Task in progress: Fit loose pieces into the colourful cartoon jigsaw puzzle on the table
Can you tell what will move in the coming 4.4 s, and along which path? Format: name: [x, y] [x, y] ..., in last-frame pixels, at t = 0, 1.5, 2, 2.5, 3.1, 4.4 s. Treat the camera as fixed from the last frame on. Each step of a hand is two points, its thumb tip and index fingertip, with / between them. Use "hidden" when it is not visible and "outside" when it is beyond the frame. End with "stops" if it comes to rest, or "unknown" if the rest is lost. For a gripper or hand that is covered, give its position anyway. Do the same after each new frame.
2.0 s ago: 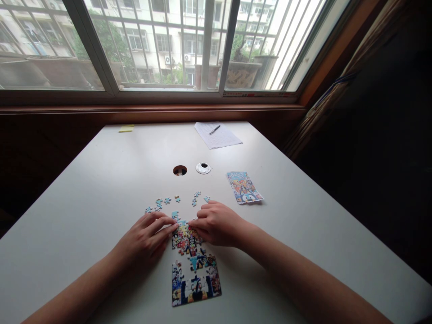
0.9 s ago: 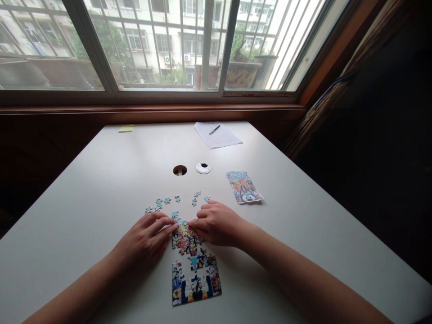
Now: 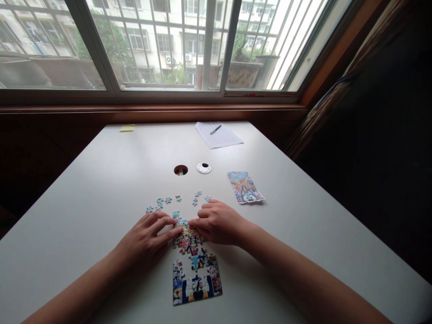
light blue jigsaw piece: [185, 222] [185, 210] stops
right hand: [196, 229]/[195, 227] [194, 217]/[191, 216] [199, 219]/[193, 220] [194, 223]/[187, 218] [192, 223]/[183, 215] [199, 213]/[192, 211]

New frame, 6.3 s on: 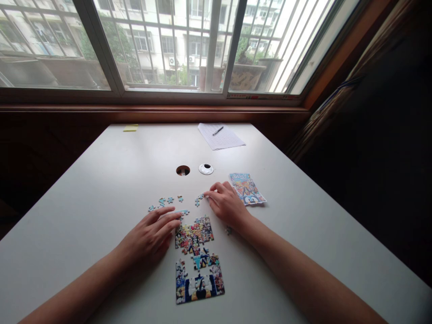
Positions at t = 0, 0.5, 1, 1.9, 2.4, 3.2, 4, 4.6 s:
left hand: [167, 233]/[182, 225] [169, 233]/[183, 225] [167, 232]/[178, 228] [167, 232]/[178, 228] [162, 225]/[169, 224] [139, 203]/[139, 200] [143, 204]/[143, 199] [153, 214]/[159, 217]
right hand: [210, 198]/[204, 196] [208, 199]/[205, 199] [209, 200]/[205, 200] [208, 205]/[206, 204] [209, 202]/[206, 202] [212, 196]/[206, 195] [212, 196]/[206, 196] [208, 202]/[205, 201]

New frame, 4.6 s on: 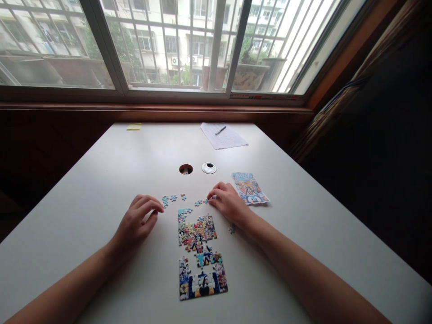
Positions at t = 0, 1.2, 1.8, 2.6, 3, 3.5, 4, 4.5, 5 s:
blue patterned jigsaw piece: [207, 201] [187, 219] stops
left hand: [156, 211]/[162, 214] [171, 230]/[187, 228] [173, 231]/[185, 228] [172, 230]/[186, 224] [172, 231]/[186, 224] [172, 231]/[186, 224] [172, 231]/[186, 224] [173, 230]/[185, 225] [173, 231]/[185, 228]
right hand: [210, 200]/[208, 200] [193, 217]/[189, 217] [192, 217]/[189, 217] [200, 217]/[195, 218] [197, 226]/[191, 225] [197, 228]/[192, 227] [198, 228]/[195, 228] [205, 217]/[197, 217] [204, 219]/[197, 221]

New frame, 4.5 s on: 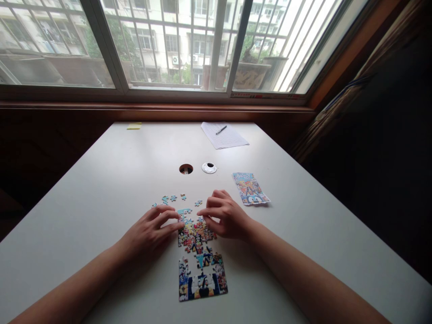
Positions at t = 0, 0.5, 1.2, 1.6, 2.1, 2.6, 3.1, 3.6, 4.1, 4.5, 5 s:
left hand: [173, 231]/[185, 226] [173, 232]/[185, 228] [173, 232]/[186, 228] [172, 232]/[185, 228] [172, 232]/[186, 228] [172, 232]/[186, 228] [172, 232]/[186, 228] [172, 232]/[188, 228] [165, 225]/[181, 223] [150, 204]/[158, 201] [154, 208]/[163, 209]
right hand: [206, 217]/[197, 218] [204, 219]/[197, 221] [205, 218]/[199, 220] [205, 219]/[199, 221] [204, 219]/[199, 221] [204, 219]/[199, 221] [205, 219]/[198, 220] [204, 217]/[196, 217] [212, 201]/[202, 200] [219, 190]/[211, 187] [203, 204]/[199, 203]

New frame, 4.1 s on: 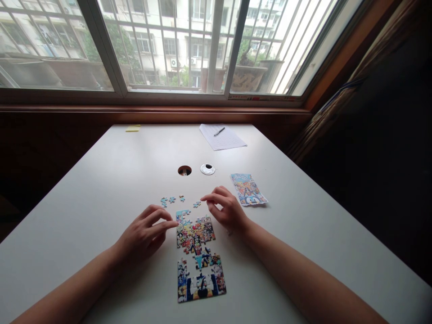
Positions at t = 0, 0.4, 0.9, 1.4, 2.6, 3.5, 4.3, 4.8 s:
turquoise jigsaw piece: [164, 200] [164, 200] [164, 200] [164, 200] [164, 200] [169, 206] stops
left hand: [164, 227]/[180, 225] [149, 205]/[156, 203] [153, 210]/[162, 210] [165, 228]/[179, 228] [144, 204]/[154, 198] [156, 211]/[165, 198] [161, 213]/[170, 203] [161, 213]/[169, 205]
right hand: [210, 202]/[201, 202] [217, 191]/[209, 188] [202, 205]/[198, 204] [204, 206]/[203, 206] [207, 203]/[204, 203] [209, 199]/[205, 199] stops

